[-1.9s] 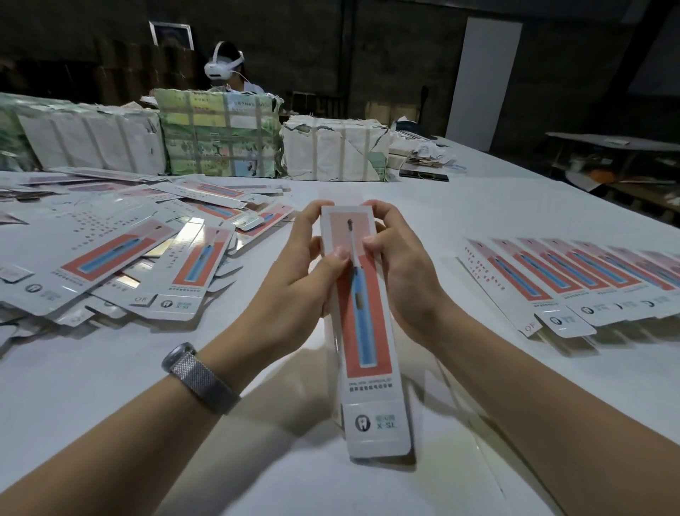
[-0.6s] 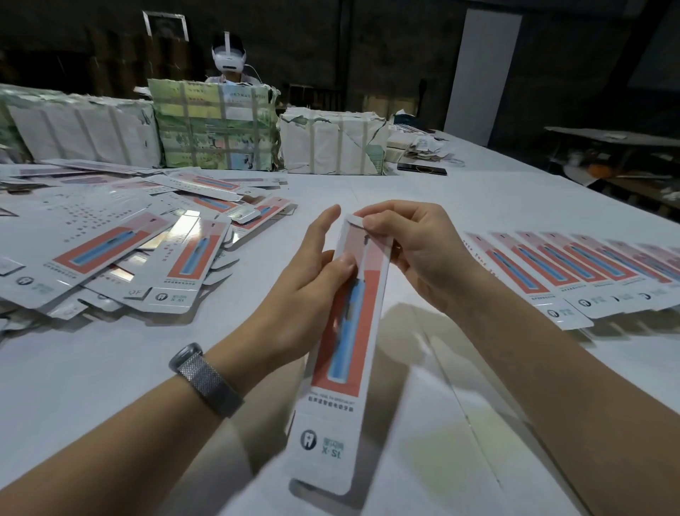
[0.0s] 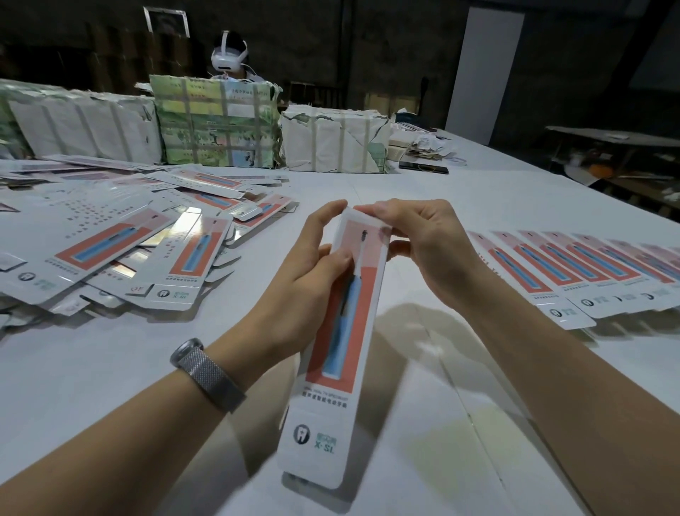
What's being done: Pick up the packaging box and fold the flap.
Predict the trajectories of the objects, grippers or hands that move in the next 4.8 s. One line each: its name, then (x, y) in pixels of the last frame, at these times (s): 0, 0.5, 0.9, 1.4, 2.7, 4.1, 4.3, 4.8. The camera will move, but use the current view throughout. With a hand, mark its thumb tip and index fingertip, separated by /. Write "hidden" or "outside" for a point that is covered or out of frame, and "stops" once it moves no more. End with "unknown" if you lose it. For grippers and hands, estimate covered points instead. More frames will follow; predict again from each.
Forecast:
toothbrush packaging box: (337, 335) (344, 345) (352, 329) (415, 292) (515, 286) stops
toothbrush packaging box: (186, 256) (186, 256) (186, 256) (186, 256) (207, 234) (340, 304) (344, 308) (343, 337)
left hand: (348, 247)/(358, 200) (349, 249)/(351, 217) (343, 240)/(340, 204) (347, 229)/(338, 184) (229, 269)/(227, 254) (354, 265)/(373, 251) (335, 220)/(387, 259) (349, 238)/(385, 283)
right hand: (375, 205)/(356, 217) (368, 213)/(353, 220) (359, 210)/(345, 207) (361, 229)/(386, 178) (350, 261)/(345, 256) (355, 209)/(353, 202) (367, 202)/(374, 218) (359, 226)/(370, 246)

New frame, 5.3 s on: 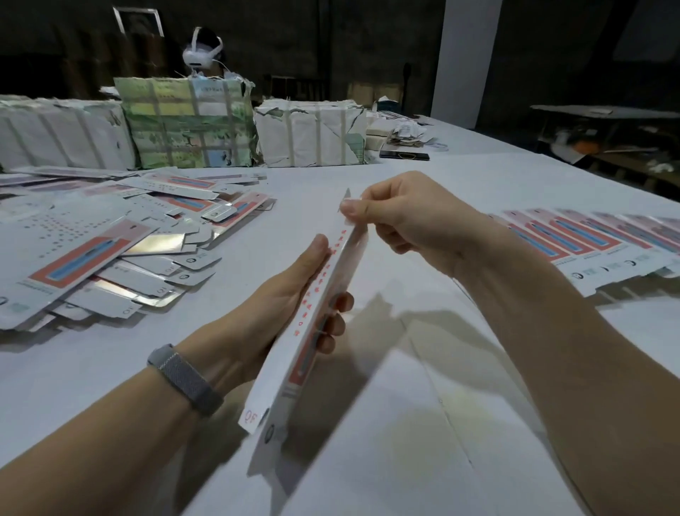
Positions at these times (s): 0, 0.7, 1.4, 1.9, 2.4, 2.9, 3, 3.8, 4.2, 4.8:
toothbrush packaging box: (308, 325) (302, 277) (311, 310) (309, 321) (307, 333) (299, 337) (296, 335) (348, 284) (543, 246) (506, 246)
left hand: (328, 233)/(359, 268) (287, 206)/(248, 183) (285, 234)/(291, 203) (295, 238)/(279, 196) (304, 241)/(314, 203) (305, 243)/(317, 200) (299, 239)/(310, 198) (287, 204)/(297, 178) (287, 235)/(308, 218) (218, 271)/(210, 238)
right hand: (336, 204)/(358, 224) (302, 208)/(306, 154) (316, 232)/(299, 210) (328, 231)/(310, 188) (322, 220)/(307, 210) (331, 213)/(313, 214) (329, 205)/(310, 208) (296, 242)/(318, 172) (486, 231)/(487, 221) (287, 283)/(276, 270)

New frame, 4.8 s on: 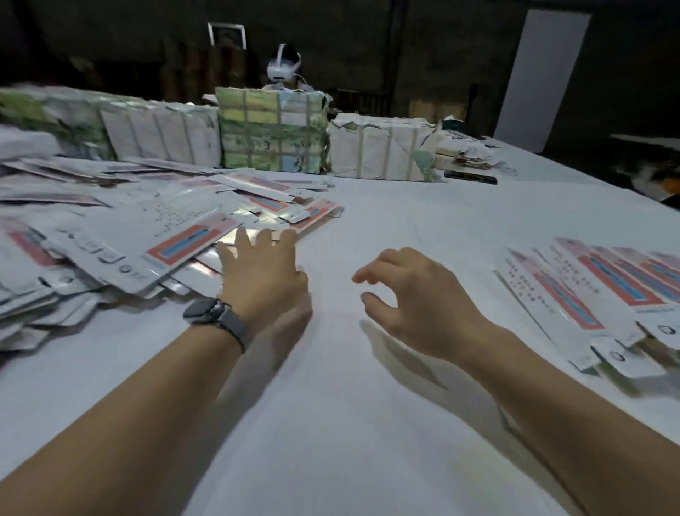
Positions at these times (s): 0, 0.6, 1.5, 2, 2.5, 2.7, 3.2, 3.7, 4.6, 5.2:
toothbrush packaging box: (202, 277) (191, 266) (402, 306) (392, 304) (384, 318) (380, 316) (388, 312) (395, 314) (402, 331) (402, 334)
left hand: (294, 269)/(290, 238) (255, 260)/(254, 250) (416, 237)/(418, 242) (393, 264)/(399, 202) (384, 225)/(432, 263) (390, 227)/(433, 263) (445, 279)/(423, 250) (410, 270)/(398, 186) (393, 254)/(401, 215) (396, 251)/(383, 185)
right hand: (364, 290)/(353, 276) (368, 288)/(355, 280) (429, 195)/(417, 173) (404, 227)/(406, 190) (412, 210)/(412, 230) (417, 213)/(418, 233) (422, 205)/(425, 227) (437, 179)/(436, 181) (405, 209)/(402, 192) (406, 219)/(426, 184)

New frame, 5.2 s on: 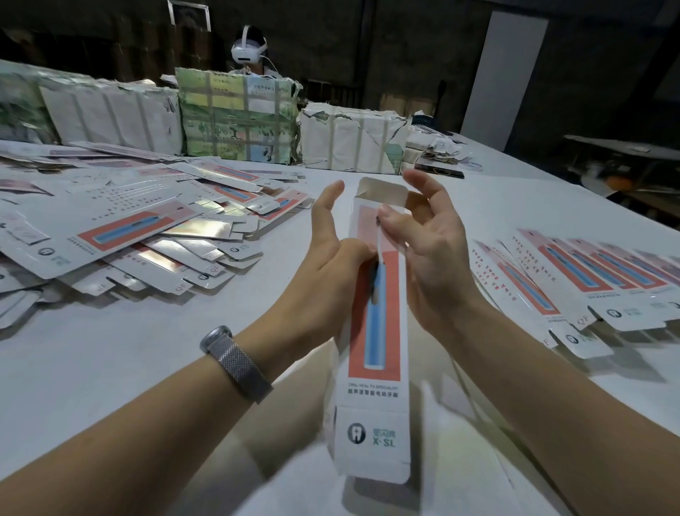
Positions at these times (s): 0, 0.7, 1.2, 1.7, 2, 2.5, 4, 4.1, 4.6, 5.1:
toothbrush packaging box: (374, 325) (359, 330) (363, 336) (354, 337) (348, 338) (351, 337) (639, 279) (653, 285) (581, 274) (581, 274)
left hand: (369, 241)/(355, 173) (370, 243)/(362, 194) (370, 252)/(378, 197) (372, 258)/(386, 193) (363, 257)/(382, 198) (360, 255)/(374, 209) (360, 249)/(378, 243) (361, 256)/(376, 251) (225, 256)/(196, 233) (236, 245)/(245, 223)
right hand: (378, 209)/(398, 173) (384, 204)/(369, 200) (384, 221)/(370, 211) (390, 216)/(377, 213) (388, 215)/(373, 214) (381, 221)/(366, 213) (527, 232)/(537, 229) (533, 239)/(544, 232) (416, 238)/(406, 227) (381, 251)/(371, 244)

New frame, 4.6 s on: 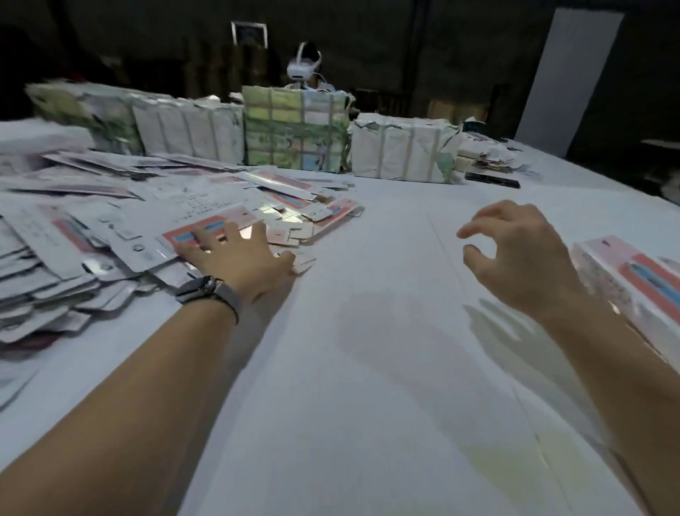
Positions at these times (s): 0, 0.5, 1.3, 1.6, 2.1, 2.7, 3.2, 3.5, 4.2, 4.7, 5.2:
toothbrush packaging box: hidden (257, 240) (381, 222) (374, 237) (391, 278) (396, 301) (411, 300) (414, 307) (415, 285) (409, 299) (408, 314)
left hand: (283, 259)/(258, 237) (294, 249)/(303, 229) (406, 195)/(354, 170) (374, 188)/(415, 220) (373, 221)/(399, 199) (437, 299)/(409, 211) (430, 280)/(427, 207) (459, 264)/(447, 263) (417, 239)/(373, 214) (390, 227)/(387, 189) (394, 235)/(404, 203)
right hand: (469, 249)/(459, 238) (433, 261)/(423, 253) (402, 198)/(392, 164) (403, 184)/(396, 145) (400, 200)/(408, 178) (405, 201)/(411, 222) (418, 190)/(414, 214) (427, 194)/(426, 212) (415, 192)/(421, 155) (399, 208)/(403, 188) (416, 225)/(424, 207)

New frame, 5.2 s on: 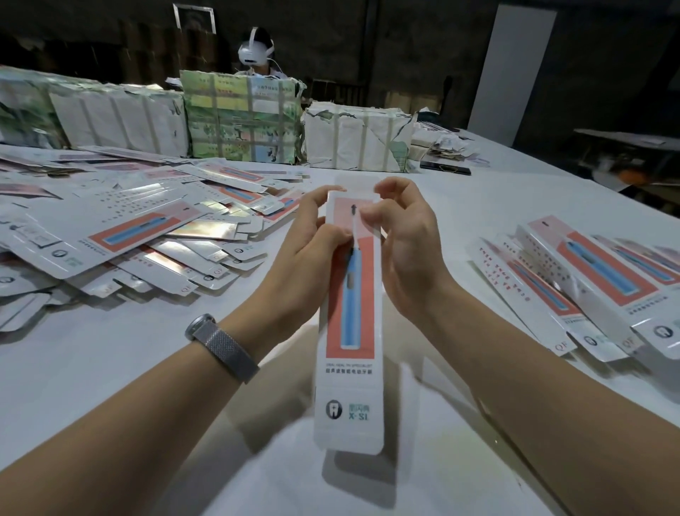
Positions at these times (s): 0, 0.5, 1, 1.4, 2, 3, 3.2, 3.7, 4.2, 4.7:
toothbrush packaging box: (352, 309) (344, 316) (341, 320) (336, 324) (342, 307) (536, 281) stops
toothbrush packaging box: hidden hidden hidden hidden hidden hidden hidden (154, 233) (326, 217) (348, 250)
left hand: (342, 225)/(350, 191) (348, 233)/(352, 201) (354, 240)/(354, 183) (350, 245)/(360, 197) (333, 227)/(334, 187) (291, 231)/(303, 215) (216, 239)/(204, 211) (198, 232)/(201, 214) (320, 220)/(310, 191) (346, 253)/(382, 223)
right hand: (364, 214)/(372, 195) (361, 195)/(353, 202) (362, 206)/(356, 204) (379, 211)/(363, 222) (351, 205)/(334, 188) (446, 247)/(440, 221) (389, 243)/(387, 231) (358, 253)/(352, 253) (369, 189)/(372, 171) (365, 190)/(373, 154)

